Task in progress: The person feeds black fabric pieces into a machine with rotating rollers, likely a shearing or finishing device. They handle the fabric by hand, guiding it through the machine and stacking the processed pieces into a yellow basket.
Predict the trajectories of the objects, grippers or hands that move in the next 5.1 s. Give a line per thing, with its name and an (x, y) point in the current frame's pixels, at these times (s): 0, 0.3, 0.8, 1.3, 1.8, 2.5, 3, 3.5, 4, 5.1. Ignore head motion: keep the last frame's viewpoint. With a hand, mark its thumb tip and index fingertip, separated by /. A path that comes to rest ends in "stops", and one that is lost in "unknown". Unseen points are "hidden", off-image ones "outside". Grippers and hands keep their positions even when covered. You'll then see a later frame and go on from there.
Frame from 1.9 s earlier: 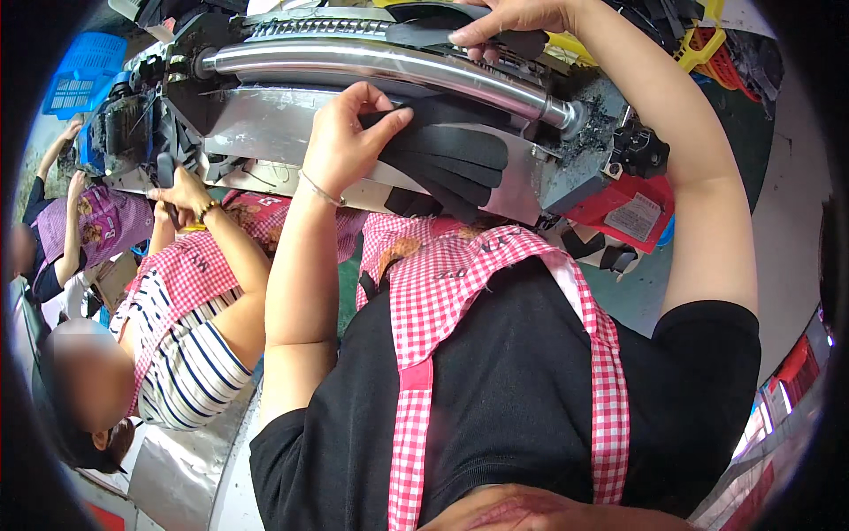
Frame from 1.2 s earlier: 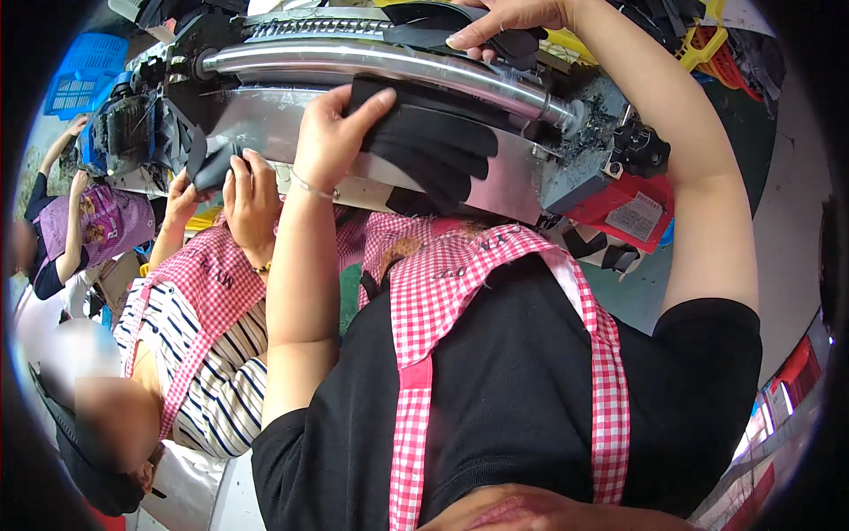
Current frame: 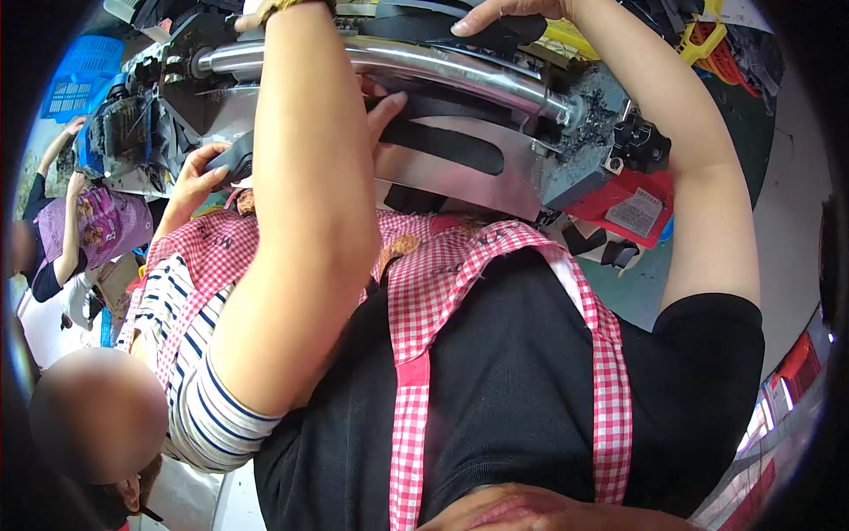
bunch of black fabric strips: (435, 133) (431, 133) (436, 35) (441, 29) hidden hidden hidden hidden hidden hidden
left hand: (402, 99)/(379, 91) (375, 121)/(358, 113) (357, 143)/(352, 136) (326, 12)/(323, 17) outside outside (376, 208)/(375, 204) (415, 197)/(409, 186) (424, 203)/(427, 178) (430, 193)/(426, 187)
right hand: (452, 37)/(459, 33) (438, 38)/(464, 31) (444, 47)/(457, 36) (461, 61)/(437, 42) outside outside (689, 266)/(663, 228) (450, 190)/(451, 198) (439, 173)/(449, 184) (438, 181)/(446, 188)

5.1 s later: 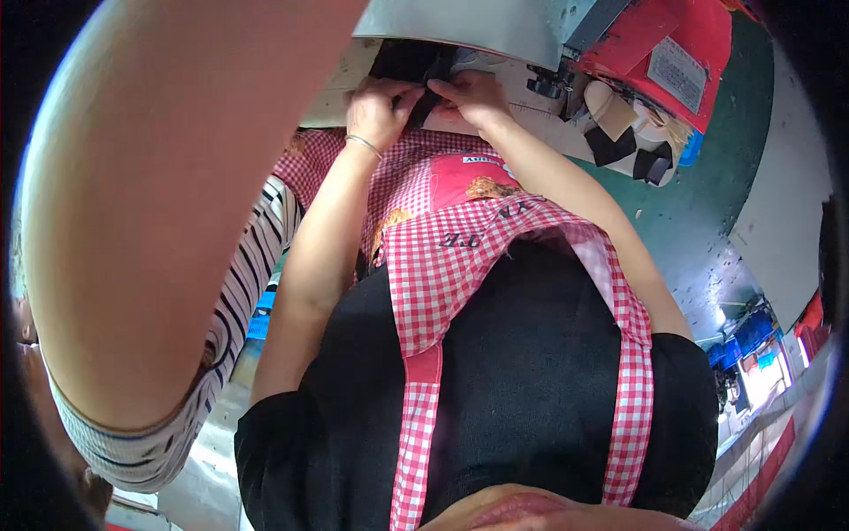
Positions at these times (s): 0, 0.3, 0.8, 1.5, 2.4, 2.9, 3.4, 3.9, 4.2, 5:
bunch of black fabric strips: (427, 82) (429, 82) (427, 91) (482, 107) (472, 115) (480, 116) (477, 115) (471, 115) (459, 108) (380, 69)
left hand: (418, 93)/(412, 88) (416, 91)/(412, 84) (404, 87)/(396, 81) (405, 89)/(396, 84) (456, 131)/(450, 118) (415, 100)/(412, 85) (465, 138)/(450, 112) (465, 136)/(451, 113) (450, 129)/(447, 104) (430, 146)/(392, 66)
right hand: (427, 82)/(438, 93) (427, 83)/(438, 94) (431, 90)/(443, 98) (482, 106)/(485, 106) (470, 126)/(473, 122) (481, 120)/(481, 115) (475, 122)/(477, 119) (475, 122)/(476, 121) (474, 117)/(471, 113) (384, 158)/(397, 45)

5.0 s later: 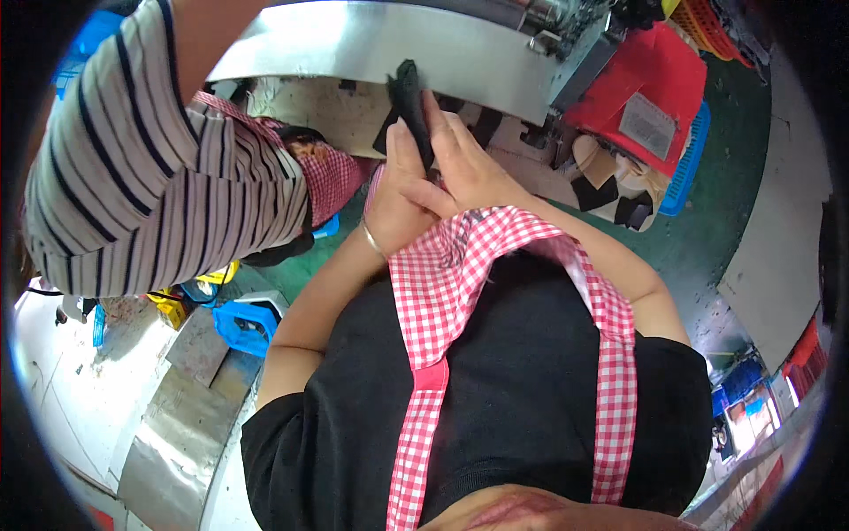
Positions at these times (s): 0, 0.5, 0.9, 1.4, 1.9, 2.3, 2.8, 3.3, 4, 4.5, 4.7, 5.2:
bunch of black fabric strips: (413, 113) (421, 131) (410, 65) (412, 47) (420, 69) (424, 61) (425, 74) (419, 76) (423, 99) (435, 96) (453, 87) (458, 89)
left hand: (439, 177)/(418, 109) (419, 139)/(403, 65) (384, 64)/(382, 50) (368, 22)/(348, 12) (384, 45)/(377, 38) (393, 53)/(389, 41) (388, 41)/(371, 48) (385, 54)/(363, 51) (393, 69)/(384, 61) (421, 78)/(424, 74) (440, 85)/(447, 69) (430, 82)/(432, 69)
right hand: (404, 180)/(425, 94) (455, 140)/(405, 117) (450, 70)/(450, 48) outside outside outside outside outside outside outside outside outside

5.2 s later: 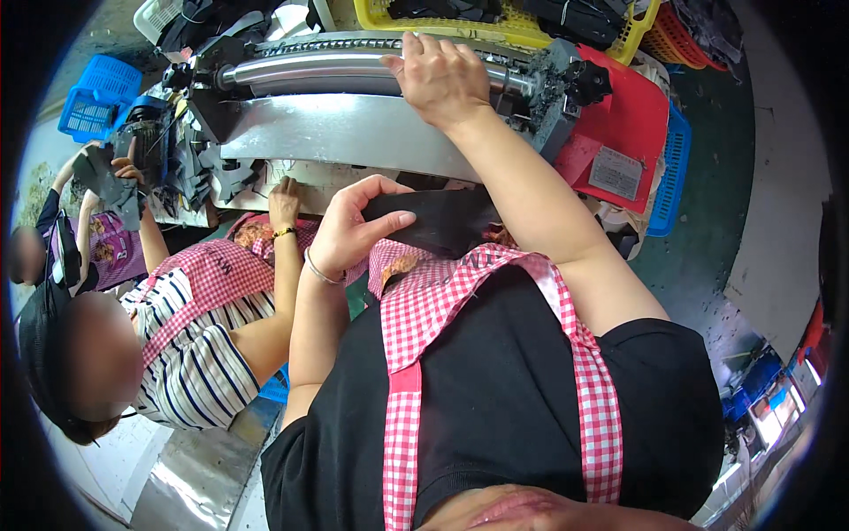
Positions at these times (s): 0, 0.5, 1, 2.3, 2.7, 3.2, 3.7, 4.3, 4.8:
bunch of black fabric strips: (435, 219) (423, 175) (420, 163) (385, 136) (396, 205) (417, 163) stops
left hand: (410, 219)/(412, 197) (381, 159)/(374, 158) (400, 125)/(397, 117) (342, 90)/(341, 101) (351, 155)/(353, 159) (379, 160)/(380, 136) (373, 149)/(364, 147) (385, 143)/(378, 137) (384, 149)/(380, 140)
right hand: (387, 61)/(413, 45) (444, 13)/outside (434, 50)/(446, 58) (424, 66)/(432, 70) (413, 25)/(417, 44) (423, 33)/(428, 39) (414, 31)/(419, 39) (422, 42)/(433, 50) (427, 25)/(428, 35)

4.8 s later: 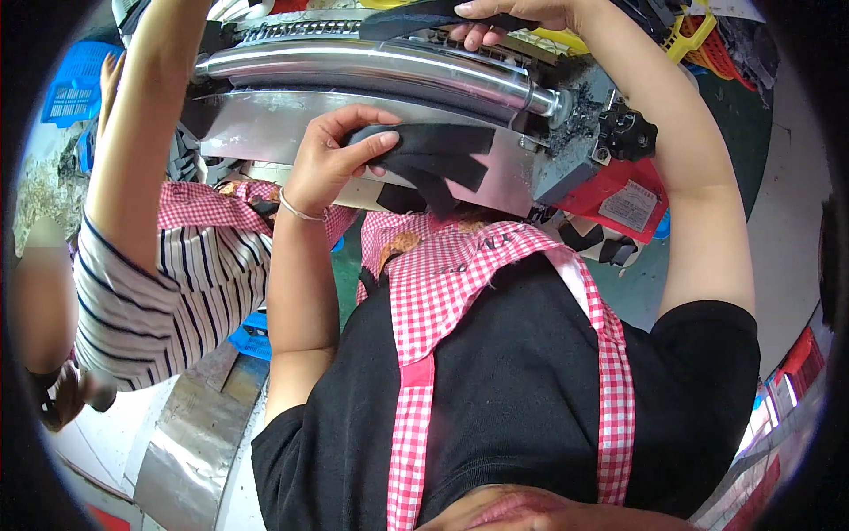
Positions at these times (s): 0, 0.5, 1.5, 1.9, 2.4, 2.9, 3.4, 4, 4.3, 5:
bunch of black fabric strips: (427, 153) (426, 144) (418, 146) (448, 5) hidden hidden hidden hidden hidden hidden
bunch of black fabric strips: (402, 199) (402, 199) (402, 199) (402, 199) (402, 199) (402, 199) (402, 199) (401, 180) (410, 180) (425, 182)
left hand: (394, 140)/(389, 130) (402, 134)/(386, 127) (379, 136)/(374, 125) (367, 117)/(354, 99) (361, 158)/(357, 141) (356, 195)/(354, 181) (390, 164)/(384, 152) (412, 161)/(402, 150) (420, 169)/(418, 156) (434, 185)/(427, 162)
right hand: (454, 11)/(452, 21) (442, 59)/(451, 50) (455, 37)/(458, 36) (466, 47)/(466, 34) outside unknown

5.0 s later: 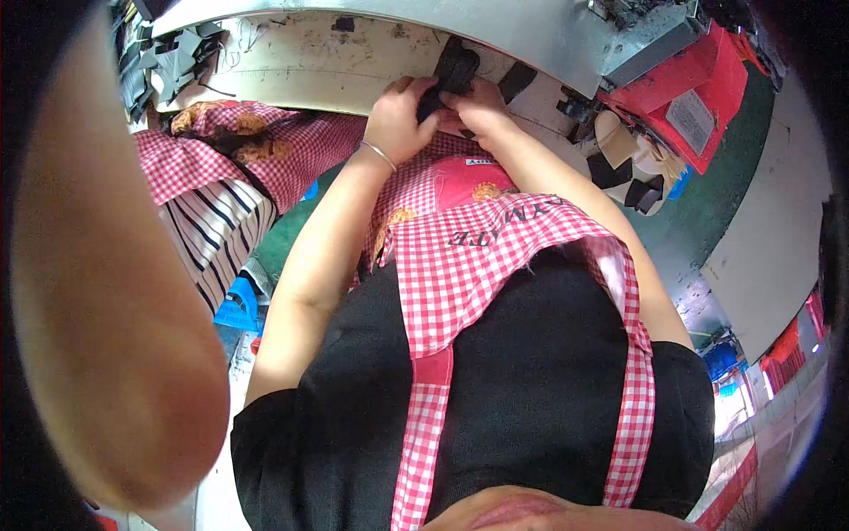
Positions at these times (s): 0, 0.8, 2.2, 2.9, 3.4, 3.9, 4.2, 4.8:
left hand: (439, 109)/(431, 79) (411, 92)/(398, 70) (404, 4)/outside outside outside outside outside outside
right hand: (437, 95)/(446, 91) (437, 92)/(447, 93) outside outside outside outside outside outside

